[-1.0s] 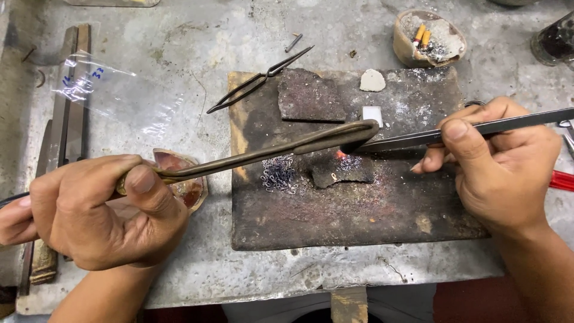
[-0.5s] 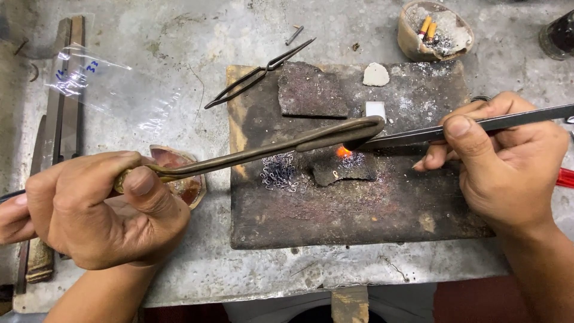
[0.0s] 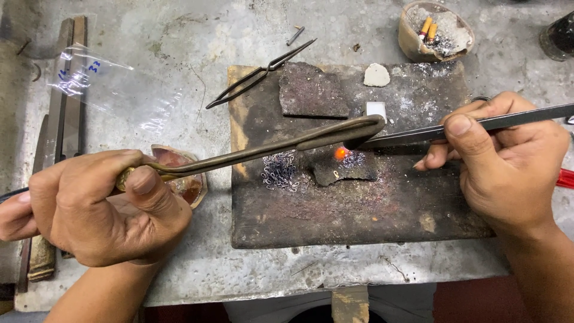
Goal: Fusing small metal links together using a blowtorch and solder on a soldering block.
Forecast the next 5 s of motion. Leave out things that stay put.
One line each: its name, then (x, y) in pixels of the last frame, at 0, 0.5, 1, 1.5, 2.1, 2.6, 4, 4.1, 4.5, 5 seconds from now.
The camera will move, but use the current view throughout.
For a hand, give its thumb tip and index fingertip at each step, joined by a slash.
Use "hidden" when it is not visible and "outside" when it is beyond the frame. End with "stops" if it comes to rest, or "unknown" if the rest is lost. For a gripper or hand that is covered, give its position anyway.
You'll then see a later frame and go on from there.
brass blowtorch with long curved neck: (242, 156) (243, 156) (242, 156) (240, 154) (224, 144) (217, 169) (233, 178) stops
long steel tweezers: (465, 128) (464, 128) (463, 129) (463, 130) (464, 130) (400, 246) (390, 245) stops
left hand: (134, 164)/(143, 162) (136, 164)/(143, 160) (133, 162)/(141, 159) (123, 167)/(123, 157) (88, 159)/(95, 157) (95, 172)/(104, 180) (78, 187)/(86, 179) (74, 185)/(84, 177) (75, 190)/(84, 179) (79, 191)/(81, 179)
right hand: (453, 116)/(477, 132) (449, 117)/(457, 134) (448, 118)/(453, 133) (449, 119)/(457, 134) (450, 119)/(456, 136) (418, 291)/(406, 248) (417, 283)/(395, 280) (410, 272)/(403, 256) (415, 273)/(401, 251) (421, 279)/(398, 248)

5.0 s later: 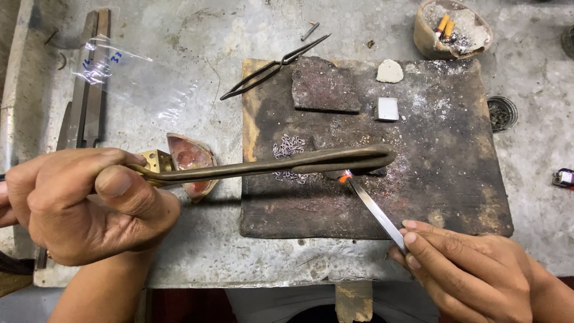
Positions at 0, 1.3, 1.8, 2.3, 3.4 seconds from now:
brass blowtorch with long curved neck: (248, 168) (249, 168) (252, 175) (252, 174) (222, 133)
left hand: (111, 168)/(111, 159) (115, 165)/(113, 160) (123, 169)/(122, 161) (121, 169)/(116, 162) (70, 147)/(94, 151)
right hand: (430, 279)/(408, 247) (423, 272)/(405, 247) (423, 271)/(405, 246) (422, 265)/(409, 245) (411, 261)/(411, 252)

